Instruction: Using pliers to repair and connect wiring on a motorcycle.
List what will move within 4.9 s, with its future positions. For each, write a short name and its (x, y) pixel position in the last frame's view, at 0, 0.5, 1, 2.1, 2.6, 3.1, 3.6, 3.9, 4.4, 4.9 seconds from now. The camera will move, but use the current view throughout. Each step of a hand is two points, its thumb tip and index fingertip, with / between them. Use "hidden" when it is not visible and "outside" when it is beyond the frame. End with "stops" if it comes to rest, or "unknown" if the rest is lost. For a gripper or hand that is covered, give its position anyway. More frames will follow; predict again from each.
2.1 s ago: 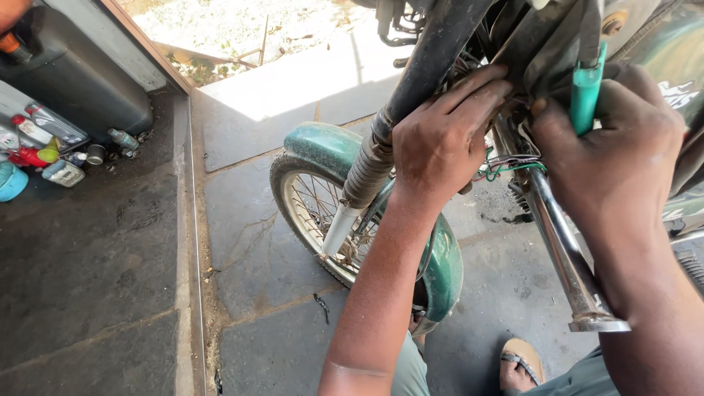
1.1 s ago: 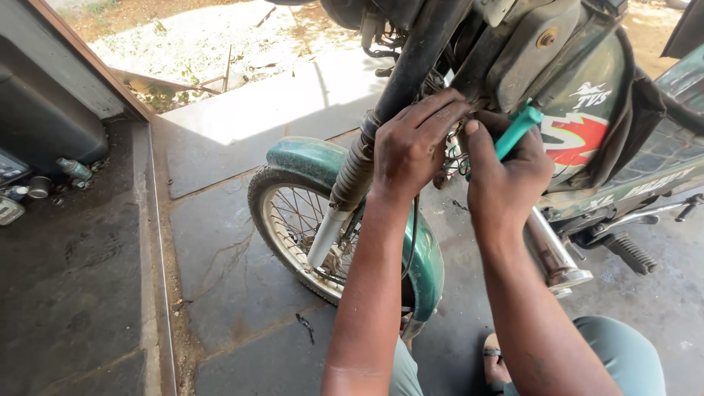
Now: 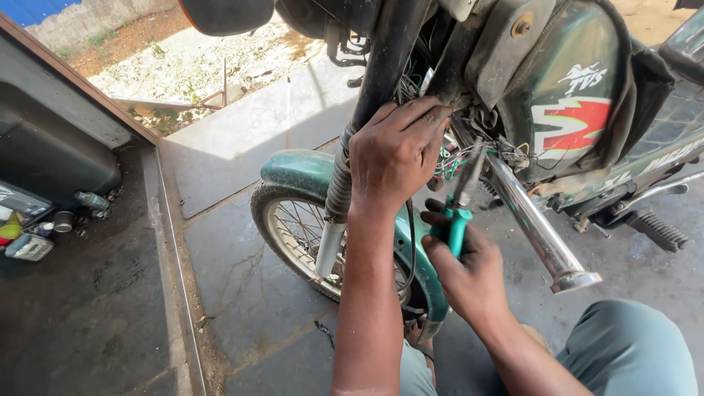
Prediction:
green-handled needle-nose pliers: (460, 207) (450, 183) (454, 165) (450, 161) (448, 160) (446, 156) (446, 156) (444, 158) (449, 156) (442, 157)
bunch of thin coloured wires: (451, 160) (463, 152) (467, 149) (474, 148) (471, 147) (466, 148) (468, 148) (467, 148) (469, 147) (462, 149)
left hand: (444, 120)/(448, 105) (441, 121)/(442, 112) (441, 126)/(445, 96) (420, 128)/(435, 110) (435, 123)/(439, 113) (421, 131)/(435, 114) (425, 130)/(437, 112) (422, 130)/(434, 116) (427, 127)/(436, 114) (416, 135)/(429, 119)
right hand: (431, 238)/(432, 214) (428, 223)/(425, 201) (450, 209)/(436, 198) (448, 207)/(425, 197) (446, 201)/(435, 200) (439, 199)/(423, 192) (439, 200)/(421, 190) (436, 199)/(421, 195) (441, 199)/(432, 196) (426, 201)/(424, 189)

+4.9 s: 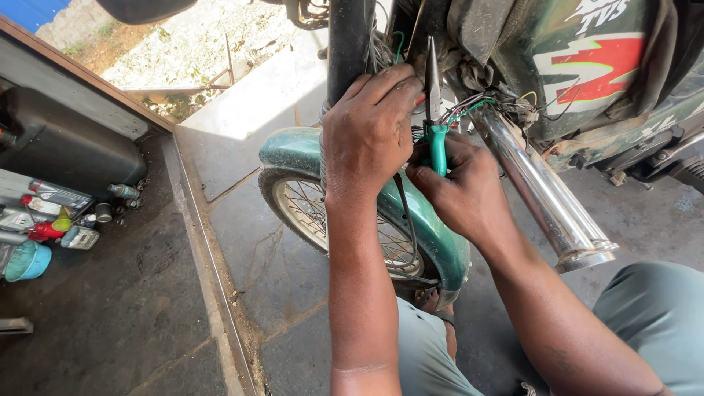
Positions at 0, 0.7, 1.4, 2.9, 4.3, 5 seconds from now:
green-handled needle-nose pliers: (435, 121) (435, 121) (424, 141) (435, 127) (428, 148) (419, 160)
bunch of thin coloured wires: (456, 110) (452, 113) (449, 121) (452, 115) (452, 125) (449, 121)
left hand: (403, 99)/(415, 79) (411, 95)/(411, 83) (407, 109)/(402, 108) (413, 106)/(412, 98) (405, 118)/(399, 121) (405, 120)/(397, 114)
right hand: (419, 172)/(418, 159) (430, 174)/(421, 171) (429, 194)/(416, 186) (433, 175)/(421, 163) (446, 203)/(430, 197) (408, 217)/(399, 192)

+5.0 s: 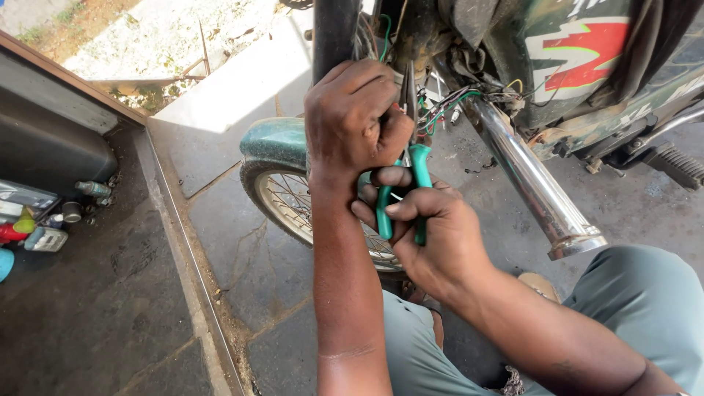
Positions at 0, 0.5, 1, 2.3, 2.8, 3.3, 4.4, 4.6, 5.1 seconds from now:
green-handled needle-nose pliers: (409, 148) (461, 189) (456, 288) (404, 53) hidden hidden outside outside (441, 111)
bunch of thin coloured wires: (440, 108) (430, 121) (434, 115) hidden (437, 103) hidden (455, 104) (462, 113) (456, 108)
left hand: (395, 107)/(387, 101) (383, 111)/(380, 105) (382, 104)/(381, 97) (421, 85)/(414, 86) (382, 86)/(394, 66) (394, 79)/(400, 29) (416, 47)/(425, 37) (435, 28)/(446, 12) (428, 28)/(425, 26)
right hand: (399, 208)/(389, 182) (431, 226)/(424, 192) (457, 321)/(444, 303) (422, 110)/(442, 93) unknown

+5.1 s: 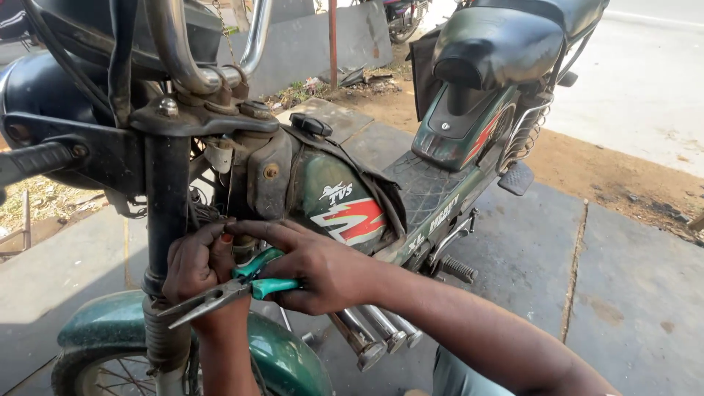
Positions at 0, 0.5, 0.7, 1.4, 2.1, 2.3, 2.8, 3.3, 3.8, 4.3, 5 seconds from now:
green-handled needle-nose pliers: (240, 287) (255, 266) (278, 235) (443, 215) (400, 225) (297, 229) (200, 249) (223, 245) (226, 240) (235, 235) (224, 241)
bunch of thin coloured wires: (265, 274) (263, 271) (262, 269) (272, 287) (259, 291) (253, 288) (252, 288) (251, 287) (242, 286) (229, 258) (224, 265)
left hand: (226, 228)/(225, 226) (234, 233)/(237, 225) (226, 238)/(233, 225) (234, 261)/(242, 254) (214, 259)/(204, 251) (209, 255)/(182, 251) (194, 271)/(186, 283) (229, 256)/(212, 263) (218, 267)/(203, 256) (230, 267)/(214, 239) (229, 267)/(210, 242)
right hand: (283, 303)/(253, 285) (276, 298)/(271, 288) (287, 275)/(282, 262) (446, 226)/(431, 227) (400, 260)/(388, 254) (290, 261)/(287, 242) (229, 275)/(224, 254) (256, 272)/(252, 253) (253, 267)/(252, 245) (239, 270)/(250, 254) (245, 272)/(250, 255)

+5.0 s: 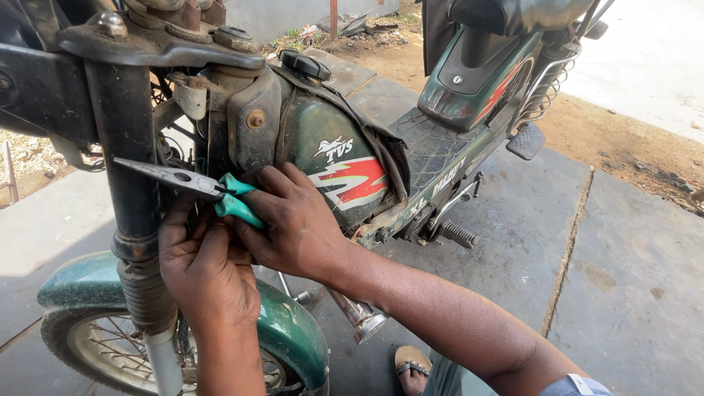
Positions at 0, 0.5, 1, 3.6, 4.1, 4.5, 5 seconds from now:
green-handled needle-nose pliers: (213, 190) (222, 182) (224, 185) (438, 241) (441, 255) (436, 267) (437, 266)
bunch of thin coloured wires: (216, 218) (235, 223) (239, 225) hidden hidden hidden hidden
left hand: (221, 220)/(198, 191) (231, 222)/(216, 192) (231, 217)/(224, 194) unknown
right hand: (239, 226)/(245, 208) (247, 218)/(248, 192) (247, 217)/(248, 190) (437, 240)/(436, 237) (435, 271)/(432, 279) (431, 284)/(428, 289) (429, 281)/(429, 284)

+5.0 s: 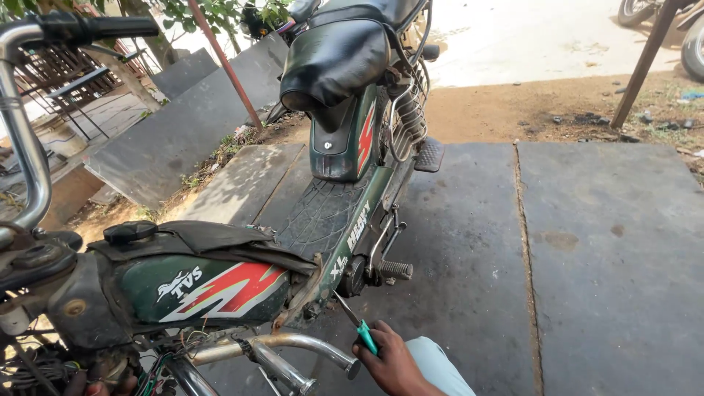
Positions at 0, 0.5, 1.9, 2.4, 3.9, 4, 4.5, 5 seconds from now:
green-handled needle-nose pliers: (361, 328) (374, 338) stops
right hand: (355, 347)/(362, 348) (369, 358)/(376, 355) (360, 361)/(372, 366) (357, 361)/(369, 366) stops

